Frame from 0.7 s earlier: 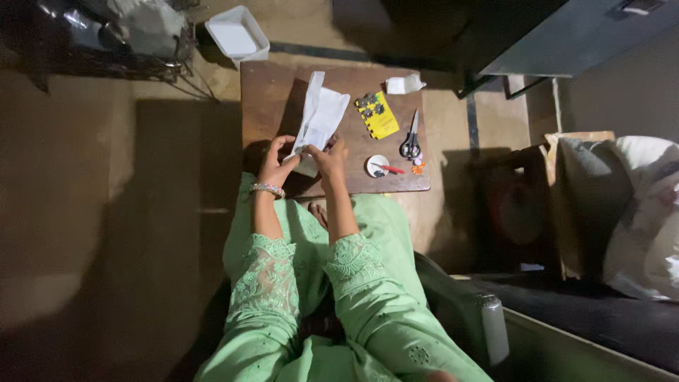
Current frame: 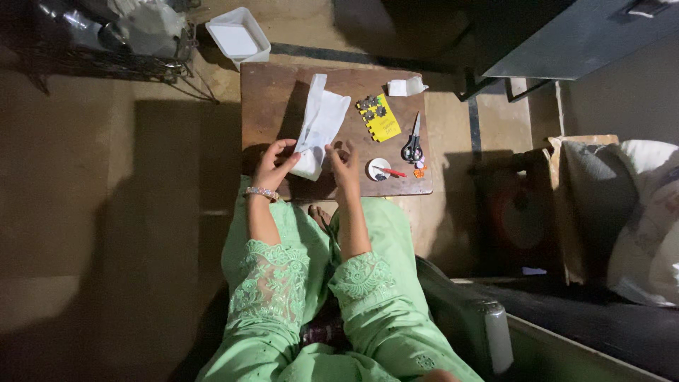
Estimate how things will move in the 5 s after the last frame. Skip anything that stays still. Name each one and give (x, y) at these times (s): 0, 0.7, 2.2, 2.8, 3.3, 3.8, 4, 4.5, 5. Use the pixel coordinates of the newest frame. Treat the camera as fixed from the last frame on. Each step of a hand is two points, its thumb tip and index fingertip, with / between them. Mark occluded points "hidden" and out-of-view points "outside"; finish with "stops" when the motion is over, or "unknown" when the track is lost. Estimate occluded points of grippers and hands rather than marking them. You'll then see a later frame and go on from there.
left hand: (299, 156)/(293, 143) (300, 149)/(288, 137) (304, 146)/(301, 126) (302, 148)/(296, 130) (302, 147)/(295, 128) (301, 145)/(294, 135) (301, 146)/(292, 140) (299, 141)/(294, 140) (300, 150)/(293, 137)
right hand: (329, 151)/(347, 142) (325, 177)/(318, 157) (386, 174)/(386, 164) (310, 180)/(306, 152) (304, 191)/(306, 156) (364, 183)/(365, 162) (388, 179)/(388, 168) (385, 173)/(386, 163) (385, 171)/(385, 164)

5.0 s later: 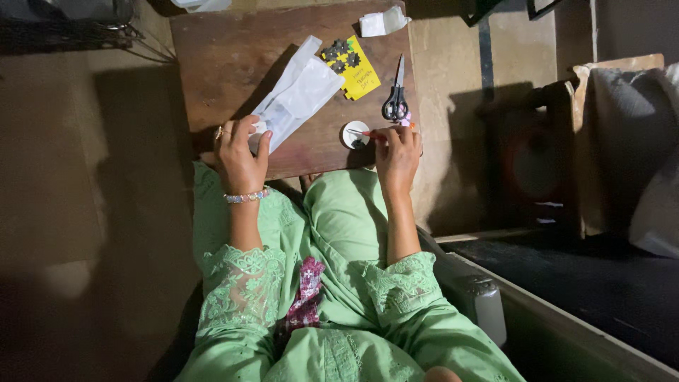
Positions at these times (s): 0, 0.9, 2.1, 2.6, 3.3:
red-handled tool: (370, 134) (386, 145) (379, 152) (386, 141) (315, 144)
left hand: (268, 134)/(257, 120) (351, 159)/(357, 115) (351, 153)/(355, 123) (334, 154)/(325, 139) (278, 150)/(261, 140)
right hand: (379, 141)/(377, 132) (385, 159)/(387, 151) (390, 160)/(384, 160) (395, 154)/(388, 151) (323, 155)/(320, 148)

